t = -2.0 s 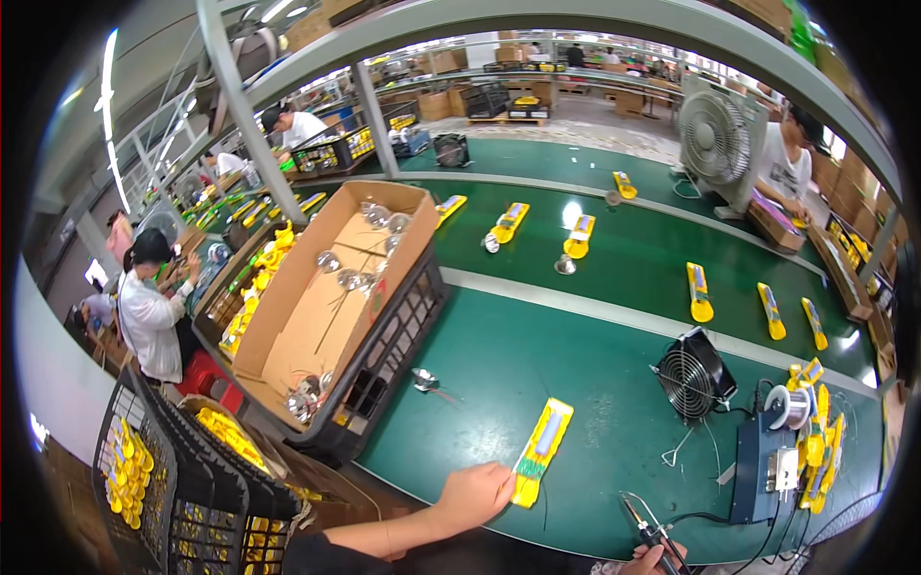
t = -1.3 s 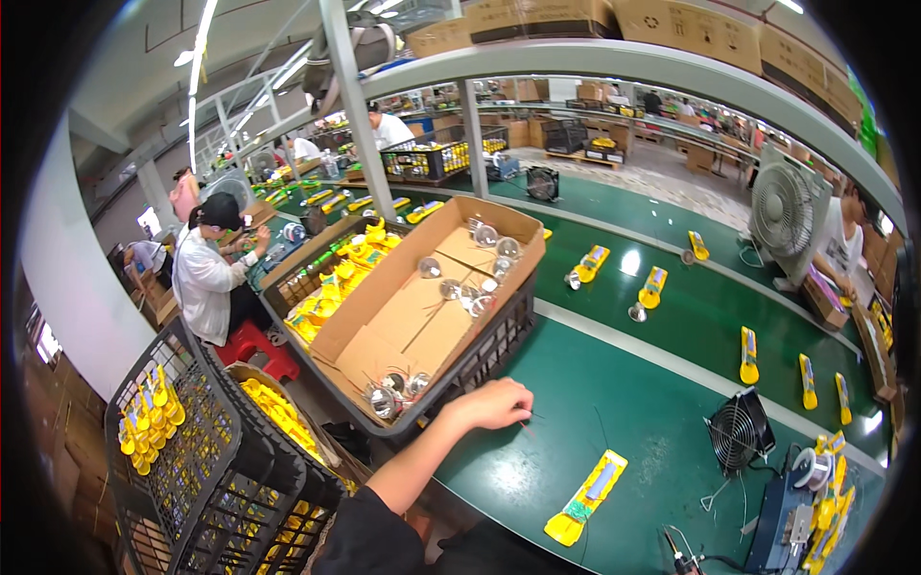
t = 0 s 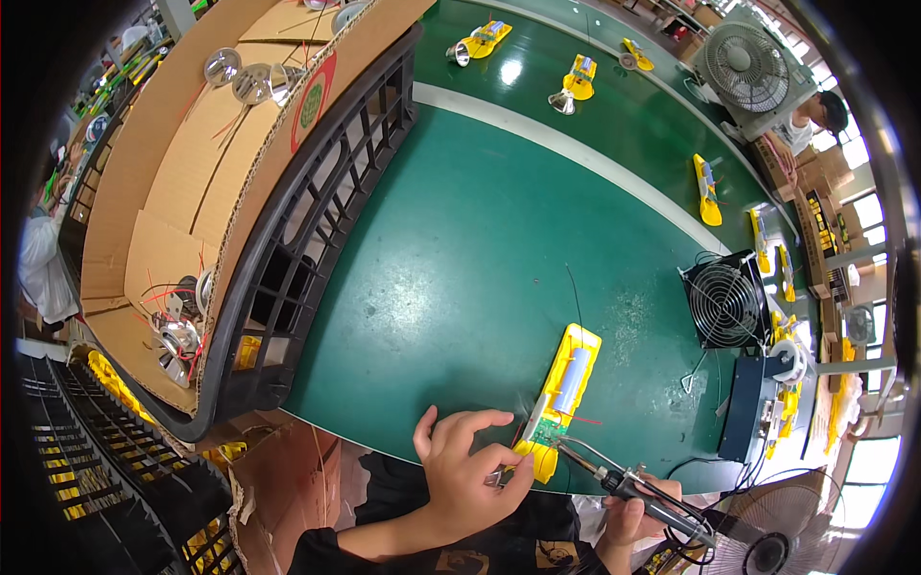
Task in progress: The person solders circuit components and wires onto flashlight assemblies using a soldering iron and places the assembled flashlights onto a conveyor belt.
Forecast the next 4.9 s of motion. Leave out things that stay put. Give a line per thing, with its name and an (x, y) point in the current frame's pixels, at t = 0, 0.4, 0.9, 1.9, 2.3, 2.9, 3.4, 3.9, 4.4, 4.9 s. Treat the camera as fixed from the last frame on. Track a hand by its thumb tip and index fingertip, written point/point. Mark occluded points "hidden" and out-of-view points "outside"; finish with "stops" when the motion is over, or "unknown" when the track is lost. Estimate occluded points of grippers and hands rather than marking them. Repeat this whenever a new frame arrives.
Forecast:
soldering iron: (640, 496) (637, 487) (636, 486) (655, 492) (659, 492) (664, 489) (667, 492) (648, 497) (641, 491) (642, 491)
silver reflector with wires: (497, 476) (499, 476) (500, 478) (499, 478) (498, 479) (481, 489) (476, 485) (501, 487) stops
left hand: (522, 459)/(509, 469) (522, 460)/(508, 471) (524, 461)/(510, 472) (521, 460)/(508, 467) (509, 458)/(511, 455) (475, 433)/(475, 425) (495, 457)/(491, 455) (524, 465)/(517, 468) stops
right hand: (640, 495)/(617, 495) (637, 490)/(618, 491) (642, 494)/(633, 487) (667, 499)/(661, 485) (672, 503)/(666, 483) (671, 492)/(669, 481) (674, 494)/(670, 482) (655, 501)/(630, 501) (639, 495)/(636, 493) (638, 499)/(640, 490)

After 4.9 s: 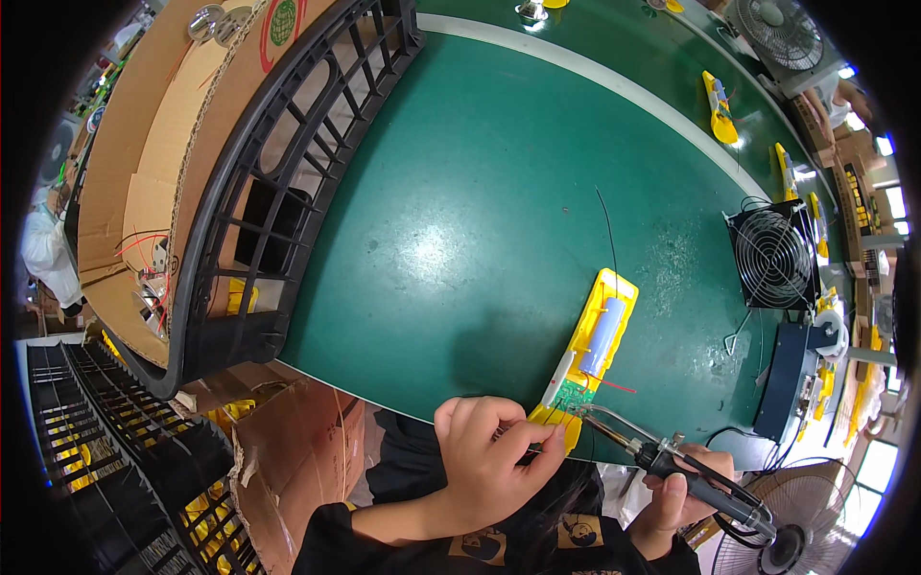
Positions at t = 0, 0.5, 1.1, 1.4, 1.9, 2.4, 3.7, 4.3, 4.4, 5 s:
soldering iron: (676, 467) (686, 475) (696, 469) (701, 450) hidden hidden hidden hidden hidden (711, 417)
yellow flashlight housing with circuit board: (587, 359) (587, 359) (580, 361) (606, 195) (619, 24) (592, 7) stops
yellow flashlight housing with circuit board: (719, 108) (719, 108) (719, 108) (719, 108) (719, 108) (708, 99) (589, 346) stops
silver reflector with wires: (527, 453) (527, 453) (521, 463) (573, 268) (584, 108) (580, 22) stops
bunch of silver reflectors: (154, 287) (154, 287) (154, 287) (154, 287) (154, 287) (154, 287) (203, 226) (100, 214) (117, 201) (409, 267)
left hand: (550, 433)/(540, 438) (549, 432)/(543, 433) (546, 442)/(536, 422) (595, 266)/(579, 222) (634, 34)/(616, 16) (669, 108)/(652, 111) (227, 254)/(221, 206) (155, 191)/(133, 165) (181, 180)/(151, 146) (409, 288)/(353, 187)
right hand: (672, 476)/(674, 465) (687, 490)/(691, 468) (698, 483)/(705, 465) (706, 449)/(705, 441) unknown

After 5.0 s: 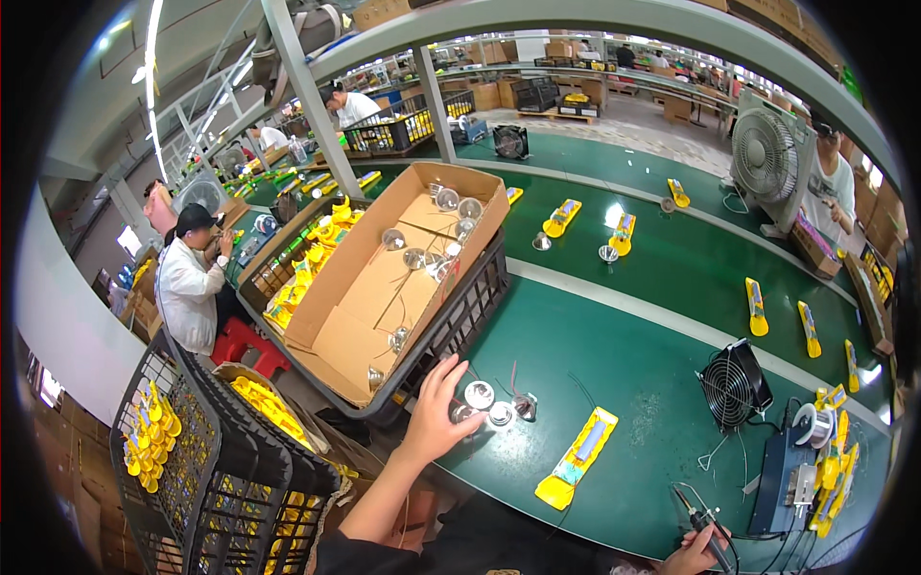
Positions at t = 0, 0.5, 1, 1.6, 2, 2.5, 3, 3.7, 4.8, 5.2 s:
soldering iron: (705, 528) (691, 501) (682, 494) (699, 532) (691, 542) (645, 526) (636, 516) stops
silver reflector with wires: (525, 407) (527, 410) (529, 402) (521, 457) (515, 490) (518, 499) (522, 504) stops
left hand: (484, 417)/(466, 363) (510, 405)/(519, 393) (519, 400)/(515, 397) (524, 470)/(524, 465) (549, 495)/(545, 489) (553, 499)/(549, 495) stops
right hand: (707, 525)/(705, 526) (713, 524)/(705, 529) (708, 520)/(698, 524) (709, 531)/(712, 530) (700, 539)/(701, 538) (652, 527)/(662, 522) (635, 516)/(649, 510) (640, 517)/(651, 513) (638, 516)/(647, 515) (631, 515)/(626, 528)

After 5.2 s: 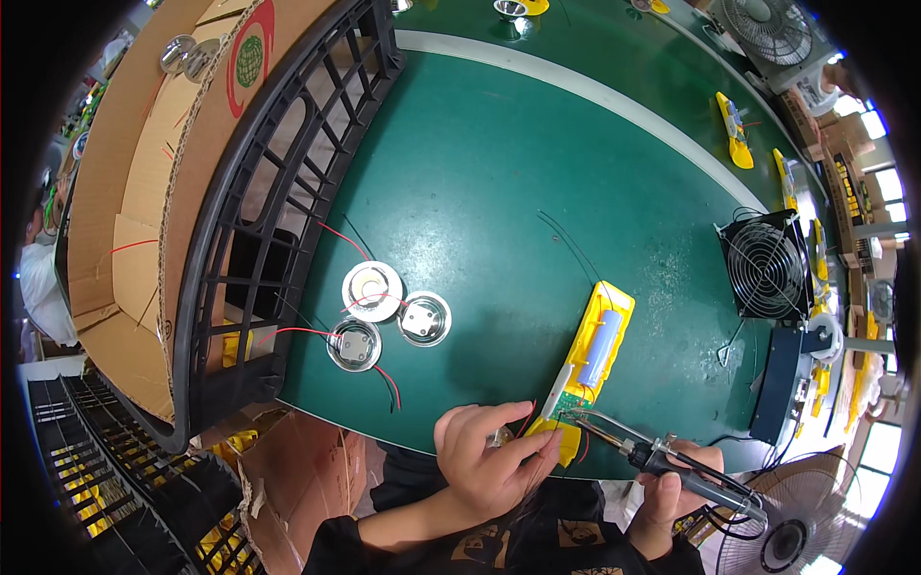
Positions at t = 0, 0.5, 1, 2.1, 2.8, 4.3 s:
soldering iron: (665, 461) (678, 466) (682, 464) (677, 456) (679, 464) (685, 422)
silver reflector with wires: (499, 437) (498, 436) (502, 443) (496, 440) (497, 441) (553, 33)
left hand: (545, 438)/(544, 434) (547, 438)/(544, 436) (537, 434)/(531, 422) (545, 444)/(543, 444) (550, 445)/(542, 444) (666, 88)/(649, 79)
right hand: (670, 470)/(652, 469) (691, 481)/(696, 455) (696, 479)/(698, 453) (687, 459)/(664, 464) (692, 476)/(684, 457) (693, 433)/(689, 431)

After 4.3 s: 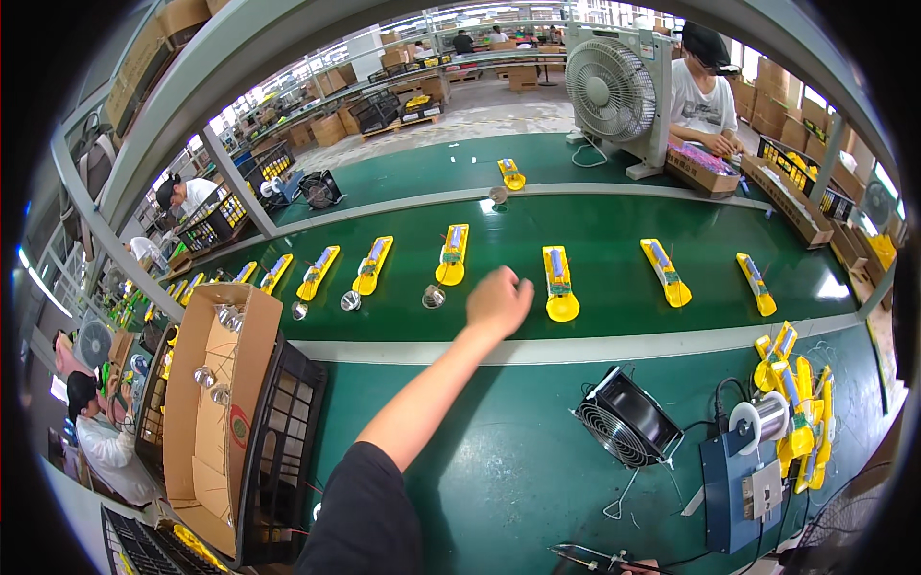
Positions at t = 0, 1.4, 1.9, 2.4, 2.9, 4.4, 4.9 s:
soldering iron: (612, 563) (644, 541) (648, 543) (651, 545) outside outside outside
yellow flashlight housing with circuit board: (558, 282) (444, 535) stops
silver reflector with wires: hidden (338, 526) (348, 522) (355, 548) outside stops
left hand: (523, 285)/(510, 284) (466, 558)/(436, 530) (325, 521)/(329, 517) (377, 568)/(377, 567) outside outside outside
right hand: (620, 571)/(623, 568) (649, 537)/(645, 538) (652, 537)/(647, 541) (658, 542)/(656, 540) outside outside outside

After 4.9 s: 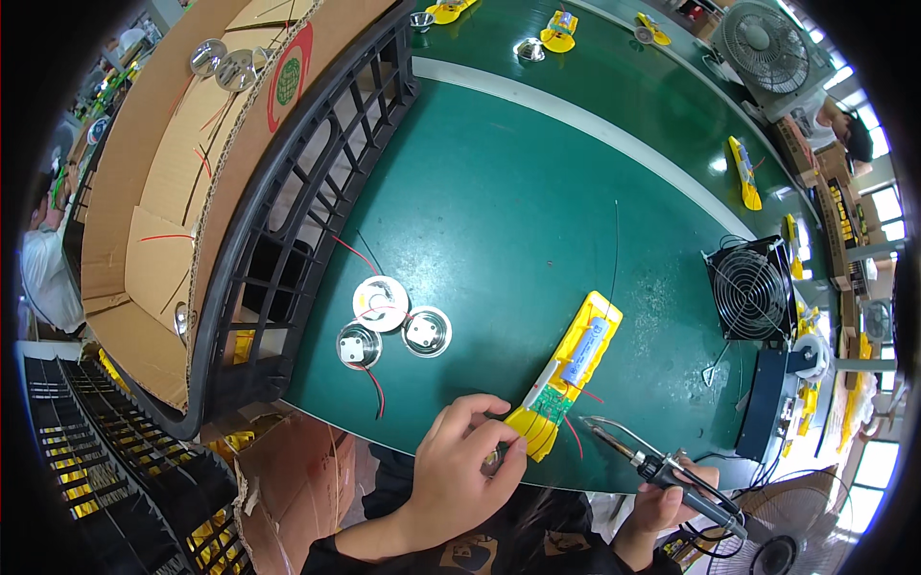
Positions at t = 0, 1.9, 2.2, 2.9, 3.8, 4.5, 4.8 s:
soldering iron: (669, 479) (652, 467) (651, 467) (652, 469) (657, 474) (651, 471) (649, 472)
right hand: (674, 491)/(683, 465) (653, 470)/(635, 468) (653, 473)/(635, 471) (647, 477)/(634, 472) (666, 487)/(641, 478) (647, 484)/(631, 474) (645, 484)/(630, 476)

